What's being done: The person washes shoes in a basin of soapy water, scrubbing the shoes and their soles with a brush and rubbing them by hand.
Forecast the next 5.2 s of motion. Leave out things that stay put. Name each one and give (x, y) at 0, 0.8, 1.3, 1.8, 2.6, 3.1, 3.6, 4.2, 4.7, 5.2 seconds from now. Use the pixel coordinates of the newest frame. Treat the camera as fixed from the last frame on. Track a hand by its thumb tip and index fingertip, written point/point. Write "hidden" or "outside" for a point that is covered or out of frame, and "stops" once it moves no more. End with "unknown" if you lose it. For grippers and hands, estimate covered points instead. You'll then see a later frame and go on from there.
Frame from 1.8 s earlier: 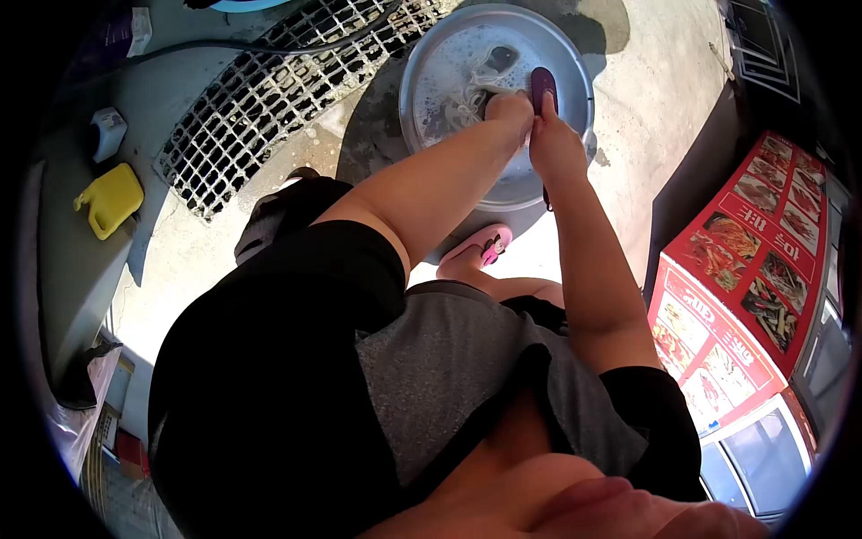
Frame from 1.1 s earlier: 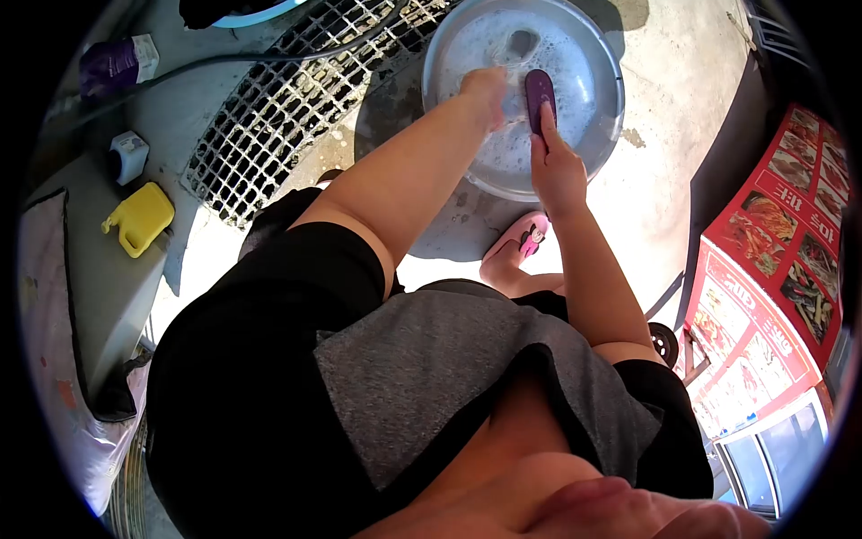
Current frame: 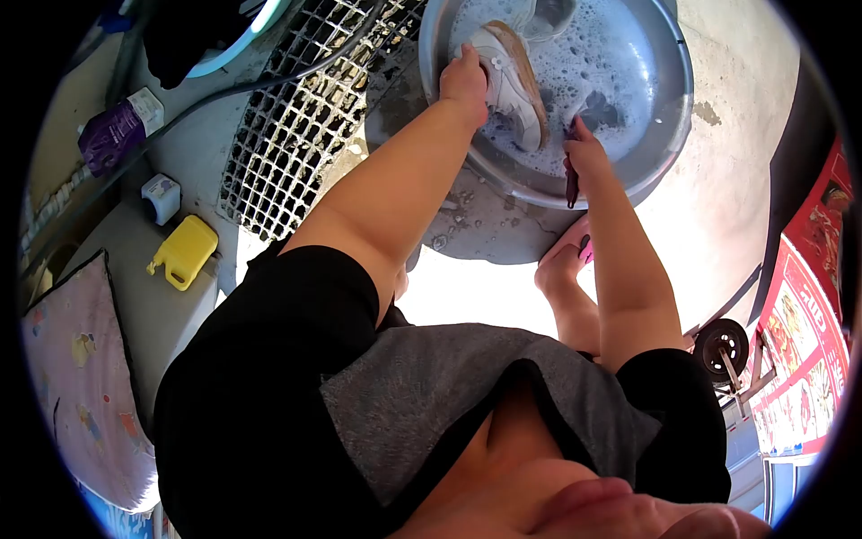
purple scrub brush: (571, 151) (547, 119) (531, 112) (542, 131) (508, 28) (584, 143) (508, 43) (572, 151) (607, 146) (576, 105)
white sneaker with tan sole: (512, 86) (511, 86) (512, 83) (518, 93) (521, 111) (529, 103) (504, 89) (603, 94) (543, 115) (545, 121)
left hand: (464, 45)/(481, 59) (474, 48)/(490, 61) (503, 75)/(484, 71) (478, 66)/(500, 79) (482, 64)/(501, 75) (497, 64)/(499, 80) (494, 59)/(509, 69) (603, 121)/(593, 113) (545, 164)/(541, 160) (531, 111)/(531, 99)
right hand: (566, 146)/(574, 121) (542, 134)/(543, 108) (529, 131)/(532, 108) (541, 154)/(542, 126) (508, 44)/(515, 23) (579, 123)/(582, 105) (515, 75)/(518, 50) (572, 112)/(576, 101) (606, 163)/(608, 133) (555, 122)/(576, 101)

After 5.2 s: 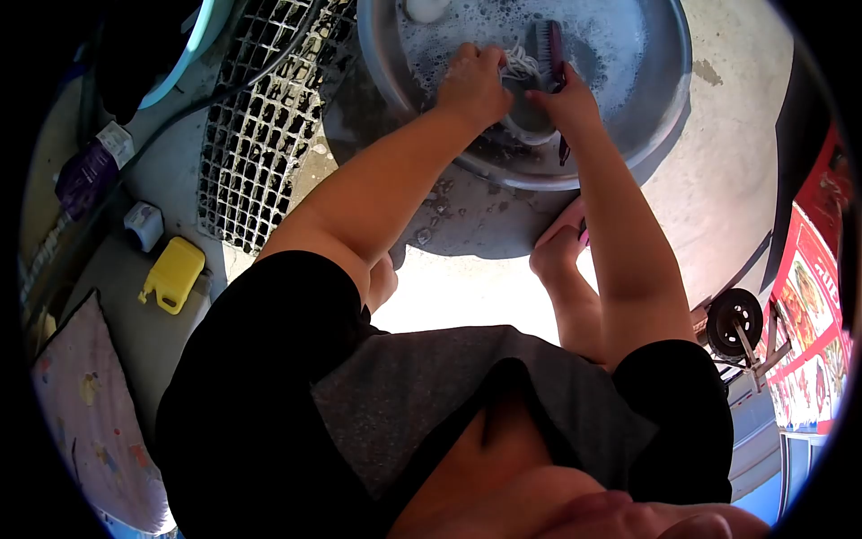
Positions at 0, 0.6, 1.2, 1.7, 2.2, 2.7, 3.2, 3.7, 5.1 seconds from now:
purple scrub brush: (556, 70) (555, 70) (550, 65) (565, 72) (532, 64) (546, 77) (533, 107) (547, 129) (537, 115)
white sneaker with tan sole: (520, 92) (514, 93) (518, 95) (514, 92) (500, 103) (511, 97) (518, 89) (522, 56) (513, 98)
left hand: (502, 82)/(500, 68) (493, 69)/(494, 71) (505, 88)/(502, 84) (501, 72)/(495, 73) (504, 99)/(497, 86) (509, 107)/(492, 98) (518, 100)/(509, 96) (489, 50)/(460, 42) (495, 57)/(527, 81)
right hand: (533, 91)/(555, 65) (530, 87)/(548, 66) (531, 81)/(543, 64) (557, 88)/(573, 70) (507, 78)/(510, 76) (529, 84)/(532, 82) (541, 125)/(534, 101) (535, 77)/(525, 80) (512, 83)/(510, 82)

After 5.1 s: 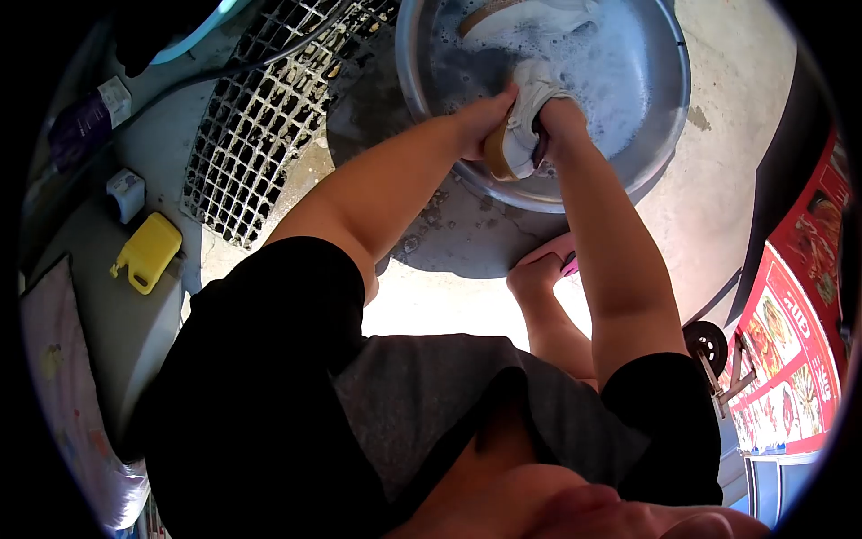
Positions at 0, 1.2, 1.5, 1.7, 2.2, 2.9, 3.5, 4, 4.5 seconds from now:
purple scrub brush: (540, 140) (541, 164) (578, 152) (584, 147) (582, 136) (586, 141) (589, 144) (545, 69) (559, 59)
white sneaker with tan sole: (523, 121) (539, 110) (540, 85) (538, 79) (536, 77) (545, 92) (543, 90) (528, 84) (525, 75)
left hand: (517, 81)/(540, 108) (530, 91)/(532, 99) (535, 86)/(510, 55) (537, 104)/(522, 52) (540, 65)/(524, 47) (541, 79)/(537, 80) (540, 115)/(510, 73) (510, 98)/(509, 49) (504, 90)/(502, 46)
right hand: (522, 108)/(519, 106) (536, 132)/(538, 118) (568, 165)/(570, 142) (577, 128)/(596, 111) (584, 149)/(587, 129) (536, 87)/(536, 79) (601, 148)/(602, 136) (549, 96)/(550, 77) (555, 77)/(561, 61)

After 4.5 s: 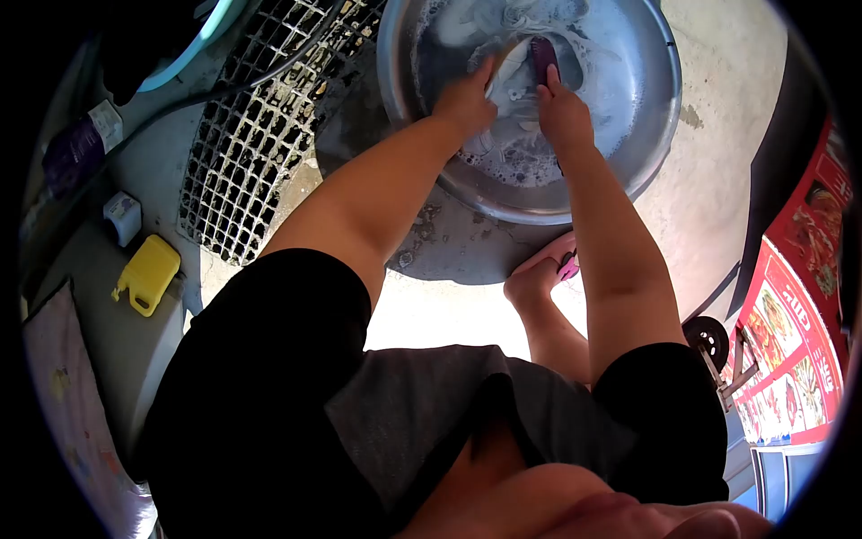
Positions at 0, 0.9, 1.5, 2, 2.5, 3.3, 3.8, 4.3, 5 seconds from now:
purple scrub brush: (545, 67) (545, 62) (528, 72) (525, 167) (562, 98) (572, 80) (547, 93) (563, 105) (572, 108)
white sneaker with tan sole: (512, 86) (517, 98) (514, 108) (533, 85) (524, 97) (541, 68) (501, 90) (511, 104) (512, 109)
left hand: (490, 104)/(488, 58) (496, 106)/(499, 64) (498, 103)/(504, 74) (506, 113)/(490, 74) (505, 104)/(490, 103) (538, 82)/(538, 78) (516, 96)/(507, 106) (524, 107)/(519, 110) (502, 127)/(501, 126)
right hand: (542, 87)/(548, 69) (536, 89)/(542, 68) (533, 98)/(537, 79) (536, 137)/(551, 120) (542, 107)/(536, 103) (565, 108)/(574, 89) (547, 119)/(547, 96) (562, 119)/(562, 100) (569, 130)/(570, 111)

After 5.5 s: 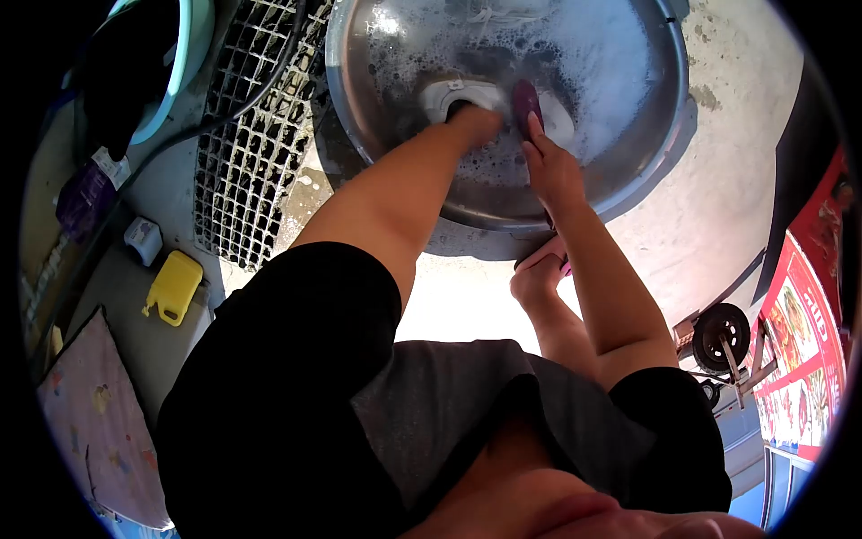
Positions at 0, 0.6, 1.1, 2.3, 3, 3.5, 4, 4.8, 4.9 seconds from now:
purple scrub brush: (528, 113) (527, 122) (539, 119) (442, 85) (571, 103) (525, 123) (501, 136) (493, 62) (493, 127)
white sneaker with tan sole: (498, 108) (491, 109) (499, 109) (502, 99) (517, 102) (508, 82) (496, 75) (517, 73) (515, 73)
left hand: (488, 129)/(489, 128) (499, 123)/(494, 117) (500, 127)/(492, 120) (507, 136)/(501, 124) (503, 122)/(497, 124) (490, 66)/(506, 66) (477, 56)/(486, 63) (474, 51)/(497, 61) (477, 54)/(498, 63)
right hand: (529, 143)/(528, 115) (536, 151)/(531, 121) (546, 149)/(541, 119) (465, 114)/(452, 88) (572, 106)/(579, 88) (520, 160)/(536, 116) (495, 156)/(500, 122) (495, 84)/(502, 57) (488, 161)/(492, 126)

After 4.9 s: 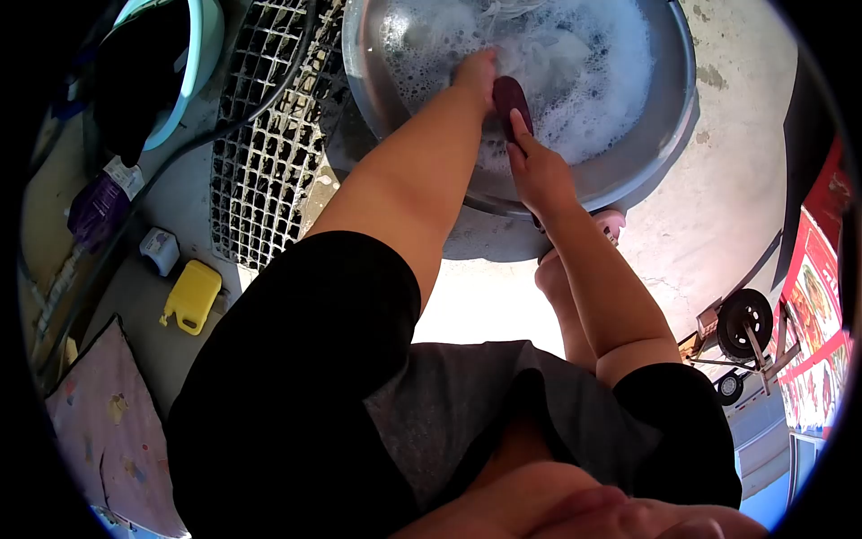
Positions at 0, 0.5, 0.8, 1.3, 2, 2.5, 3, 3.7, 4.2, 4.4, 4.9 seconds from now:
purple scrub brush: (513, 113) (527, 99) (576, 81) (590, 76) (529, 38) (562, 38) (549, 104) (569, 87) (568, 79) (586, 78) (540, 81)
white sneaker with tan sole: (528, 62) (533, 60) (513, 76) (511, 82) (515, 57) (525, 65) (515, 63) (513, 67) (529, 58) (537, 52) (539, 39)
left hand: (489, 45)/(510, 53) (499, 46)/(518, 52) (492, 44)/(511, 48) (512, 63)/(507, 79) (501, 65)/(502, 58) (498, 55)/(507, 48) (482, 51)/(503, 49) (480, 36)/(510, 36) (515, 41)/(523, 45) (515, 42)/(517, 44) (500, 68)/(504, 57)
right hand: (511, 146)/(512, 112) (520, 128)/(525, 98) (567, 38)/(571, 29) (590, 31)/(603, 20) (529, 65)/(532, 43) (564, 55)/(561, 27) (541, 122)/(557, 90) (571, 34)/(583, 19) (560, 75)/(582, 55) (574, 99)/(595, 75) (541, 111)/(539, 81)

